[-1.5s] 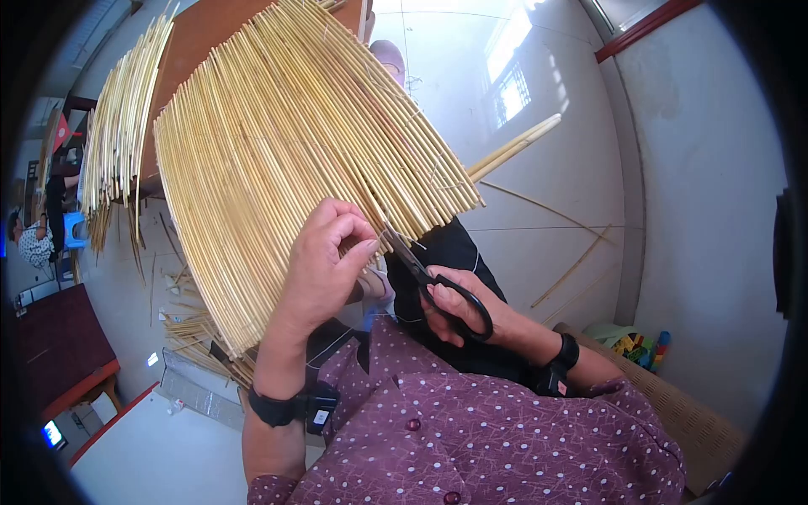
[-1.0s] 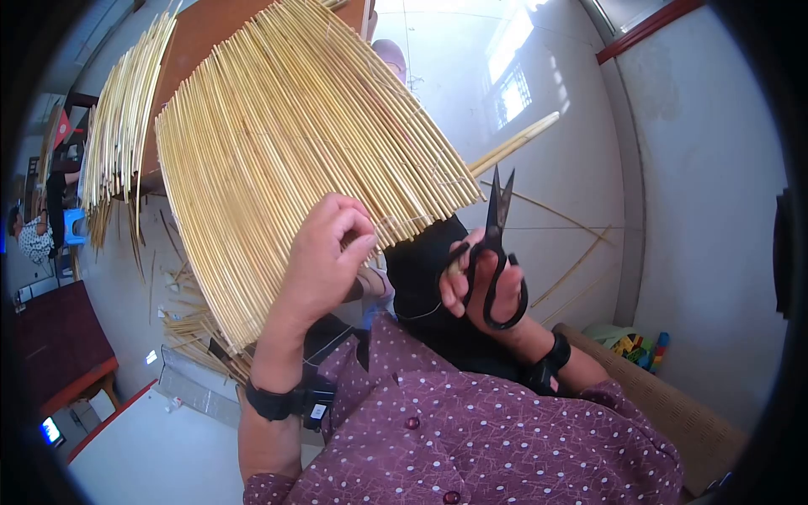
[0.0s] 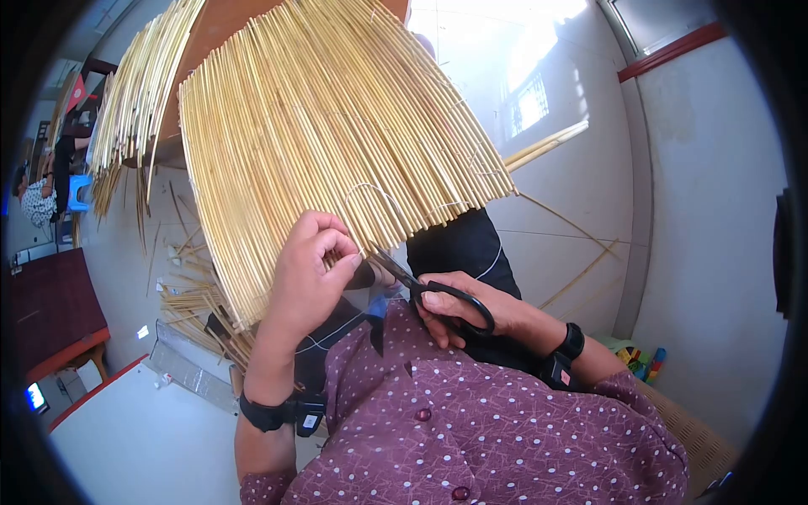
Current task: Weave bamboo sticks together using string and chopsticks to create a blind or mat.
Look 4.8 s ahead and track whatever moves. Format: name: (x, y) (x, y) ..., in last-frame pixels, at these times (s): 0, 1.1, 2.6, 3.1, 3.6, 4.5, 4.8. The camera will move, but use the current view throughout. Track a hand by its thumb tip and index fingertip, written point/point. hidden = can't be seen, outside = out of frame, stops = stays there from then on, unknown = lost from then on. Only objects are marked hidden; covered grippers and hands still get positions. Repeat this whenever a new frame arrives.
black scissors: (425, 292) (412, 289) (403, 301) (392, 301) (350, 311) (334, 320) (359, 303)
long white string: (353, 252) (331, 255) (308, 300) (312, 314) (290, 347) (283, 340) (289, 338)
left hand: (352, 259)/(345, 256) (325, 265)/(323, 251) (297, 294)/(292, 282) (348, 346)/(342, 336) (286, 306)/(276, 303) (276, 320)/(271, 316) (284, 312)/(279, 313)
right hand: (424, 294)/(435, 319) (416, 294)/(426, 318) (408, 322)/(412, 322) (397, 323)/(405, 322) (348, 324)/(369, 331) (322, 329)/(353, 342) (351, 323)/(375, 328)

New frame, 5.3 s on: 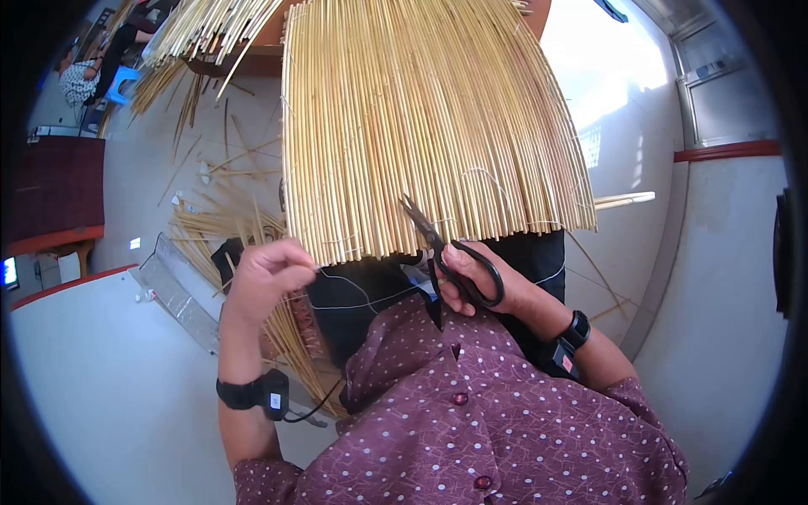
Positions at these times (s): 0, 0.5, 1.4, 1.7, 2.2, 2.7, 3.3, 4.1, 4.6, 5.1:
black scissors: (444, 250) (443, 248) (480, 275) (556, 271) (536, 285) (552, 279) (526, 279) (587, 278) stops
long white string: (353, 288) (358, 283) (507, 292) stops
left hand: (305, 272)/(302, 270) (310, 285)/(310, 290) (371, 274)/(368, 249) (432, 223)/(424, 215) (372, 212)/(372, 181) (442, 310)/(442, 304) (496, 212)/(494, 207) (489, 225)/(480, 229) (491, 228)/(486, 235) (499, 198)/(503, 194)
right hand: (447, 245)/(447, 283) (448, 241)/(444, 284) (482, 288)/(480, 299) (561, 291)/(541, 292) (526, 311)/(524, 300) (548, 275)/(545, 286) (514, 296)/(523, 294) (488, 211)/(484, 202) (493, 211)/(488, 203) (505, 256)/(490, 257)

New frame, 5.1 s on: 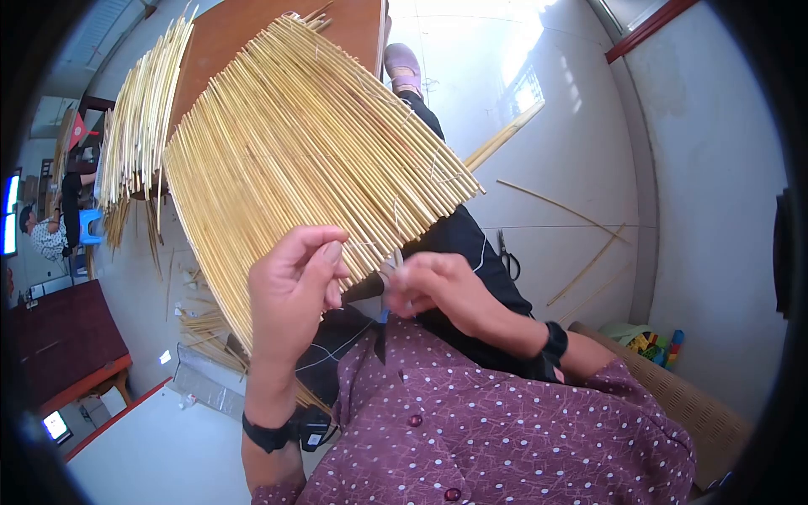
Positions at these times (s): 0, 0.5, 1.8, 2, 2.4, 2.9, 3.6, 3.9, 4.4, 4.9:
left hand: (336, 246)/(346, 236) (419, 309)/(424, 295) (369, 246)/(376, 233) (365, 247)/(371, 232) (363, 251)/(361, 231) (365, 251)/(378, 240) (361, 256)/(370, 235) (365, 256)/(374, 237) (366, 249)/(375, 230) (378, 243)/(382, 231)
right hand: (400, 278)/(393, 282) (382, 232)/(381, 228) (350, 233)/(357, 230) (349, 228)/(355, 232) (357, 240)/(357, 254) (467, 228)/(457, 221) (367, 239)/(375, 229) (373, 216)/(384, 218) (373, 232)/(381, 228) (378, 238)/(379, 242)

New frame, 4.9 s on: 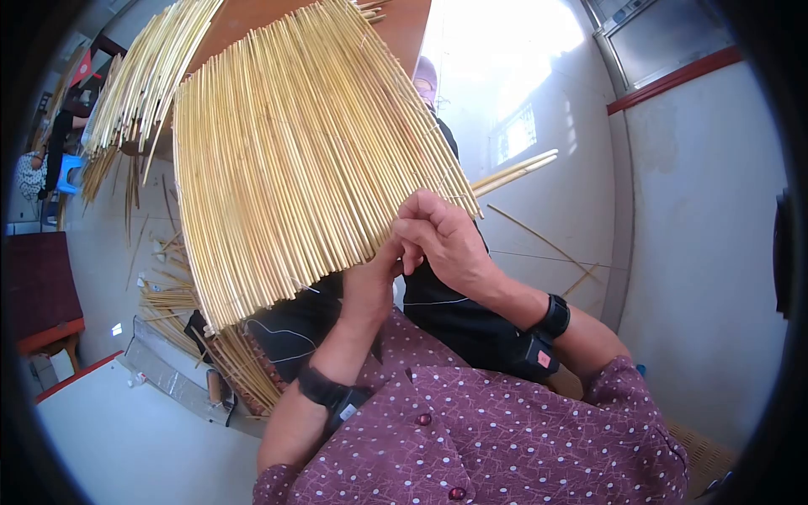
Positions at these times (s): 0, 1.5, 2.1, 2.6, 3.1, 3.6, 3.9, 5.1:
long white string: (442, 302) (442, 302) (442, 302) (442, 302) (442, 302) (448, 309) (460, 294) (259, 344)
left hand: (397, 235)/(400, 224) (420, 230)/(424, 226) (420, 228)/(423, 224) (404, 251)/(440, 203) (408, 235)/(448, 205) (409, 235)/(449, 208) (404, 231)/(451, 200) (171, 453)/(170, 447)
right hand: (403, 228)/(403, 232) (463, 206)/(460, 218) (459, 208)/(457, 204) (464, 205)/(459, 202) (466, 208)/(459, 204) (468, 215)/(459, 213) (503, 243)/(496, 235) (424, 321)/(414, 315)

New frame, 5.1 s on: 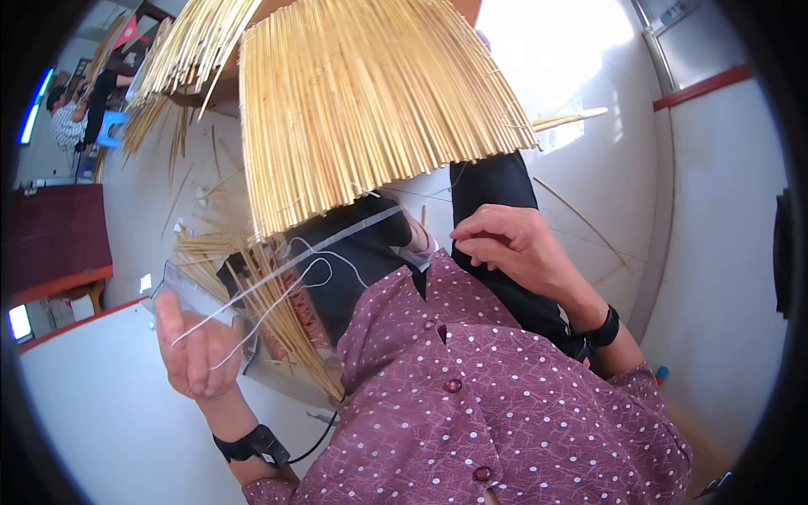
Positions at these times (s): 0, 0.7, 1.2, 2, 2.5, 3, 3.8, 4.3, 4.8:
long white string: (297, 263) (340, 321) (329, 278) (438, 193) (453, 194) (464, 179) (504, 246) (462, 238) (408, 255)
left hand: (173, 339)/(175, 337) (186, 478)/(176, 470) (238, 313)/(236, 316) (439, 210)/(432, 172) (468, 236)/(469, 258) (482, 204)/(496, 224) (390, 255)/(393, 271) (467, 253)/(473, 222) (309, 204)/(315, 206)
right hand: (471, 243)/(462, 236) (460, 300)/(438, 280) (519, 242)/(512, 226) (499, 242)/(493, 229) (506, 242)/(495, 226) (487, 261)/(479, 243) (622, 214)/(620, 221) (482, 238)/(479, 245) (478, 261)/(478, 272)

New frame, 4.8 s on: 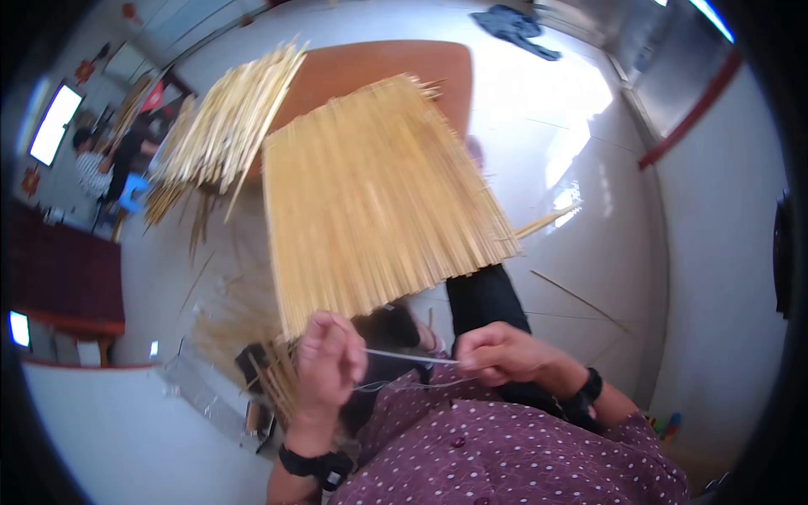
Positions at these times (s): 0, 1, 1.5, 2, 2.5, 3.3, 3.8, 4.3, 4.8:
long white string: (410, 360) (410, 363) (365, 377) (368, 370) (406, 366) (402, 337) (403, 341) (420, 340) (420, 349)
left hand: (334, 324)/(338, 325) (417, 371)/(416, 363) (310, 391)/(309, 389) (359, 374)/(358, 375) (398, 364)/(395, 370) (367, 341)/(363, 350) (343, 357)/(339, 367) (351, 369)/(348, 377) (364, 386)/(359, 394)
right hand: (466, 362)/(467, 370) (426, 358)/(433, 365) (485, 344)/(489, 348) (440, 361)/(445, 362) (434, 367)/(437, 372) (487, 306)/(479, 325) (527, 285)/(517, 302) (554, 268)/(547, 273) (562, 268)/(555, 272)

